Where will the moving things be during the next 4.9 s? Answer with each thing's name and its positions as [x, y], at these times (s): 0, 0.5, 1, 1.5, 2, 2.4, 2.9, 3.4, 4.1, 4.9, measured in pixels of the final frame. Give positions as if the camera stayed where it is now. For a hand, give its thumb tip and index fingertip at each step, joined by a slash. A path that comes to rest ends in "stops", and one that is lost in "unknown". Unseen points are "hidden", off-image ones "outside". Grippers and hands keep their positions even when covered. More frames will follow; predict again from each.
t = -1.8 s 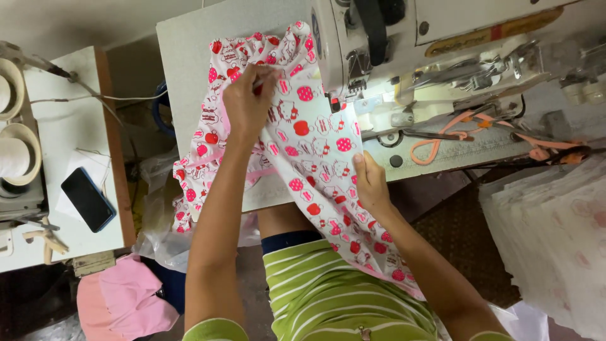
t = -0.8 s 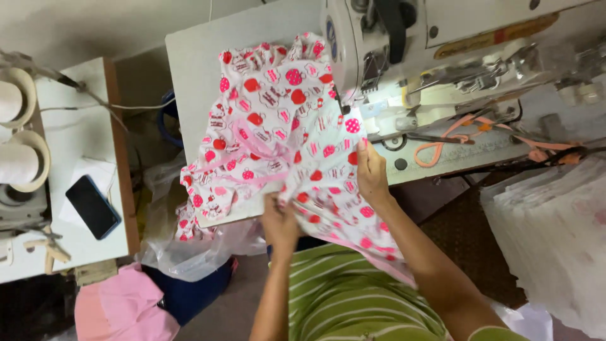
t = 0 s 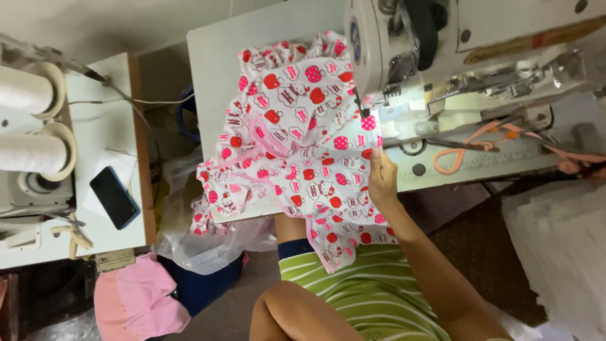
white fabric piece with red apple print: [317, 156] [321, 153] [325, 156] [325, 161] [328, 154] [329, 151] [324, 146] [321, 152] [314, 123] [293, 114]
white fabric piece with red apple print: hidden hidden hidden hidden hidden hidden hidden [454, 273] [454, 273] [431, 242]
left hand: [296, 161]/[270, 145] [245, 183]/[215, 172] [331, 175]/[290, 153] [340, 195]/[293, 171] [304, 210]/[298, 213] [296, 182]/[293, 187] [286, 140]/[280, 140] [289, 203]/[286, 203] [275, 143]/[272, 150] [265, 139]/[229, 121]
right hand: [376, 150]/[365, 162] [376, 148]/[367, 161] [377, 152]/[366, 163] [377, 154]/[366, 165] [382, 158]/[376, 177] [387, 171]/[382, 190] [380, 158]/[375, 176] [388, 202]/[378, 218] [385, 190]/[379, 210] [444, 225]/[432, 233]

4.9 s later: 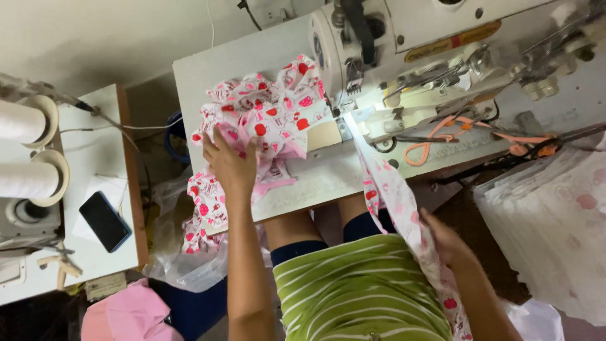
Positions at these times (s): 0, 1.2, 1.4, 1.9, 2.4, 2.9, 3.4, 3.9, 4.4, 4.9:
white fabric piece with red apple print: [409, 218] [341, 190] [347, 195] [339, 179] [326, 164] [316, 150] [314, 154] [309, 140] [304, 135] [302, 133]
left hand: [252, 142]/[218, 128] [292, 144]/[292, 143] [306, 155]/[299, 155] [292, 131]/[287, 133] [285, 104]/[277, 110] [253, 67]/[250, 77] [287, 193]/[282, 192] [274, 153]/[270, 158] [306, 194]/[290, 186] [286, 186]/[279, 184]
right hand: [422, 209]/[413, 219] [372, 199]/[358, 214] [381, 208]/[369, 224] [372, 186]/[373, 203] [359, 171]/[362, 187] [354, 167]/[356, 183] [357, 156]/[356, 171] [363, 173]/[363, 191] [356, 149]/[352, 164] [378, 210]/[374, 230]

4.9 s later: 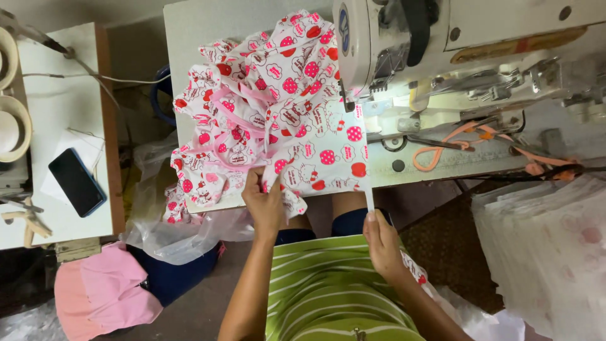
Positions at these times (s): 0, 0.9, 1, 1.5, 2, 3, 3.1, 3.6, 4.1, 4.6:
white fabric piece with red apple print: [308, 128] [282, 93] [270, 104] [272, 102] [272, 102] [272, 102] [272, 102] [272, 102] hidden hidden
white fabric piece with red apple print: [417, 273] [390, 212] [395, 212] [459, 217] [356, 216] [343, 192] [337, 186] [328, 157] [324, 158] [321, 162]
left hand: [280, 176]/[273, 173] [266, 103]/[245, 83] [252, 105]/[226, 87] [276, 135]/[286, 151] [322, 155]/[324, 161] [314, 115]/[303, 117] [313, 106]/[301, 108] [301, 52]/[285, 57] [274, 65]/[252, 44] [276, 169]/[269, 165]
right hand: [376, 214]/[368, 235] [401, 199]/[392, 200] [413, 211]/[408, 210] [485, 268]/[469, 253] [370, 194]/[371, 185] [373, 179]/[372, 198] [369, 176]/[368, 194] [362, 186]/[359, 201] [360, 152]/[357, 168] [371, 169]/[362, 184]

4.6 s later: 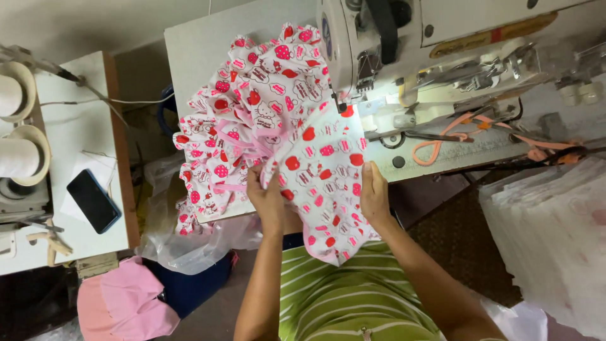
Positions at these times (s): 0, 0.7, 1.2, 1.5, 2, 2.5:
white fabric piece with red apple print: [317, 161] [306, 137] [310, 148] [330, 151] [321, 171] [321, 171]
left hand: [277, 172]/[269, 168] [310, 192]/[292, 190] [285, 191]/[275, 185] [330, 123]/[318, 114] [316, 150]/[317, 155] [303, 181]/[311, 175]
right hand: [369, 166]/[362, 181] [362, 138]/[357, 155] [367, 168]/[363, 183] [372, 180]/[368, 193] [392, 176]/[394, 168] [327, 196]/[318, 192]

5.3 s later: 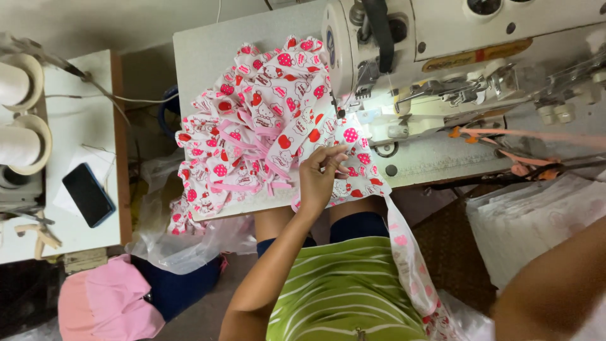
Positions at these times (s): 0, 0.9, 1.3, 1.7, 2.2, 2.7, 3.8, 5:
metal tweezers on an orange cord: hidden [385, 152] [389, 144] [369, 148] [362, 153] [361, 153] [376, 122] [372, 121]
left hand: [343, 153]/[346, 147] [351, 162]/[345, 156] [351, 158]/[354, 153] [347, 153]/[350, 152] [345, 150]/[347, 146] [347, 147]/[347, 143] [360, 148]/[360, 123] [358, 146]/[359, 123]
right hand: [569, 180]/[570, 164] [351, 158]/[351, 150] [352, 154]/[360, 154] [370, 153]/[371, 149] [363, 162]/[366, 155] [360, 161]/[362, 155] [362, 125]/[363, 121] [358, 125]/[359, 121]

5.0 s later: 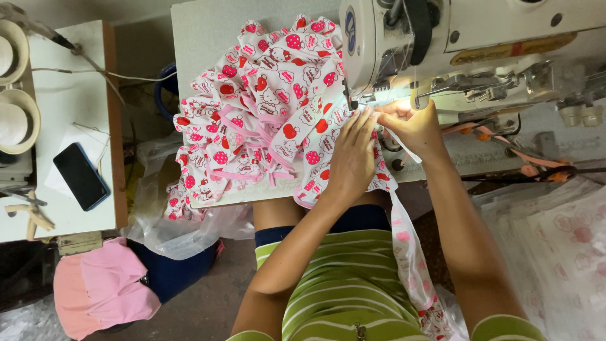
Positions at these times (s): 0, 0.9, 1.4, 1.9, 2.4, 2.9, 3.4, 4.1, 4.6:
metal tweezers on an orange cord: [390, 114] [391, 112] [389, 135] [434, 140] [400, 145] [413, 141] [406, 150] [419, 142] [414, 152]
left hand: [373, 139]/[376, 115] [373, 139]/[377, 113] [370, 125]/[358, 113] [337, 140]/[340, 139] [369, 156]/[370, 154] [371, 162]/[371, 157] [369, 161]/[369, 157] [372, 170]/[374, 163] [368, 170]/[370, 161]
right hand: [373, 117]/[373, 112] [373, 115]/[375, 109] [381, 131]/[380, 122] [413, 139]/[413, 144] [373, 150]/[368, 140] [378, 144]/[377, 140] [377, 155]/[366, 147] [397, 142]/[384, 131] [373, 161]/[376, 156]

